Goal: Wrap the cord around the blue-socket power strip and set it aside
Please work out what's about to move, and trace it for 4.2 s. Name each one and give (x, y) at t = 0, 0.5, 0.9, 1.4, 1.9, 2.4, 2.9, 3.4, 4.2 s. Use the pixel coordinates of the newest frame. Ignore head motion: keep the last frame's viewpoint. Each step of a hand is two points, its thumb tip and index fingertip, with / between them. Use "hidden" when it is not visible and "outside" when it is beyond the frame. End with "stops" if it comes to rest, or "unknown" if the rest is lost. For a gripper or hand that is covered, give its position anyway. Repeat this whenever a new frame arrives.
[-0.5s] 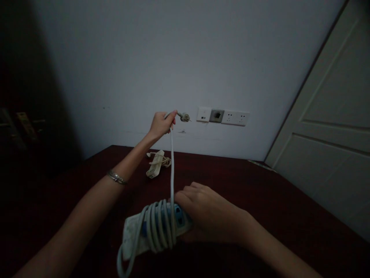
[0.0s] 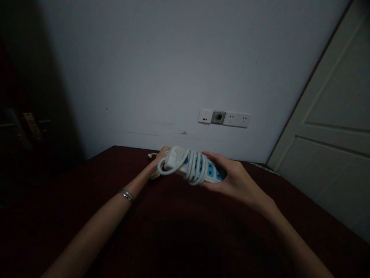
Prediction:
white power strip with blue sockets: (197, 166) (244, 144) (209, 162) (195, 179) (193, 186) (184, 200) (168, 219) (204, 156) (214, 155)
right hand: (203, 183)/(201, 155) (239, 146)/(246, 143) (210, 171)/(214, 157) (198, 187)/(200, 170) (195, 197)/(189, 177) (194, 217)/(185, 188) (195, 248)/(181, 207) (212, 180)/(215, 158) (215, 158)/(218, 157)

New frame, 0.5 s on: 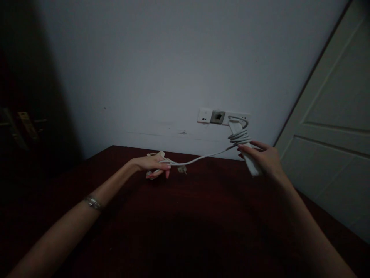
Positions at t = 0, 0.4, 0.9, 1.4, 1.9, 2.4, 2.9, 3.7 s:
white power strip with blue sockets: (244, 144) (208, 163) (194, 179) (192, 187) (183, 201) (166, 221) (203, 156) (214, 155)
left hand: (171, 168)/(167, 178) (174, 196)/(160, 204) (172, 160)/(162, 167) (181, 149)/(171, 158) (184, 123)/(182, 134) (191, 146)/(186, 155) unknown
right hand: (238, 146)/(246, 143) (209, 171)/(213, 157) (197, 187)/(199, 170) (194, 197)/(188, 178) (193, 218)/(184, 189) (194, 251)/(179, 209) (211, 181)/(214, 158) (215, 159)/(217, 157)

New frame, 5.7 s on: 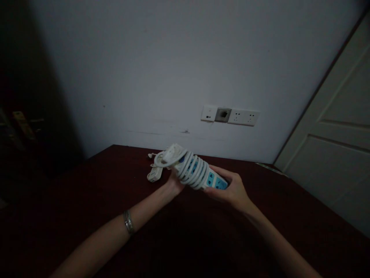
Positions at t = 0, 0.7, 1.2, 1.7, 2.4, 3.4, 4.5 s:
white power strip with blue sockets: (195, 171) (208, 164) (197, 181) (198, 182) (193, 182) (199, 171) (202, 171)
left hand: (180, 162)/(192, 168) (203, 178)/(197, 175) (206, 198)/(195, 179) (209, 200)/(197, 180) (193, 166)/(190, 166) (190, 171)/(197, 167) (196, 179)/(198, 165)
right hand: (205, 190)/(203, 167) (210, 169)/(212, 164) (203, 194)/(205, 180) (199, 205)/(205, 181) (199, 195)/(205, 180) (215, 174)/(213, 163) (214, 171)/(213, 156)

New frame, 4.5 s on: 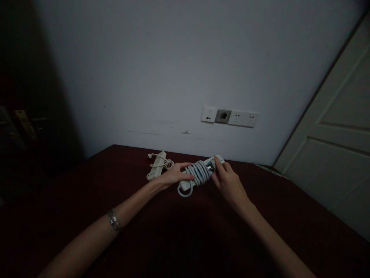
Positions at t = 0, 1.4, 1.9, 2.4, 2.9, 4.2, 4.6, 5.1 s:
white power strip with blue sockets: (201, 171) (198, 177) (224, 167) (293, 184) (293, 187) (298, 192) stops
left hand: (195, 179)/(198, 166) (186, 168)/(191, 167) (176, 160)/(179, 164) (180, 165)/(183, 167) (182, 169)/(184, 170) (184, 171)/(185, 171) (165, 152)/(165, 151) (169, 166)/(158, 158)
right hand: (214, 172)/(213, 157) (215, 170)/(211, 174) (238, 169)/(236, 171) (304, 190)/(309, 196) (309, 193)/(316, 199) (300, 191)/(320, 190) (254, 152)/(260, 143) (180, 167)/(179, 161)

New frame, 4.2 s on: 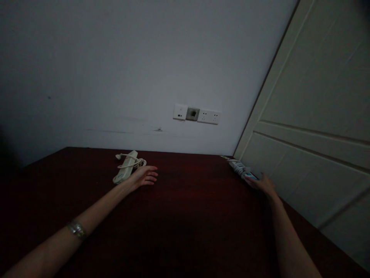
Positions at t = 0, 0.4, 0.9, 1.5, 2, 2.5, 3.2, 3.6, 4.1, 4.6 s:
cream power strip with tangled cord: (126, 168) (126, 168) (124, 169) (124, 165) (146, 148) (162, 162) (148, 162) (143, 160) (142, 162) (137, 157)
left hand: (156, 169)/(157, 169) (134, 152)/(135, 150) (139, 166)/(127, 158) (138, 166)/(130, 161) (154, 162)/(149, 144) (164, 181)/(168, 155) (154, 167)/(160, 157) (149, 162)/(154, 156) (150, 160)/(155, 156) (142, 154)/(145, 153)
right hand: (248, 173)/(260, 171) (215, 145)/(220, 138) (151, 165)/(150, 160) (153, 167)/(152, 162) (176, 140)/(172, 142) (171, 137)/(166, 145) (164, 142)/(165, 144) (158, 150)/(156, 151) (152, 163)/(150, 154) (150, 157)/(163, 134)

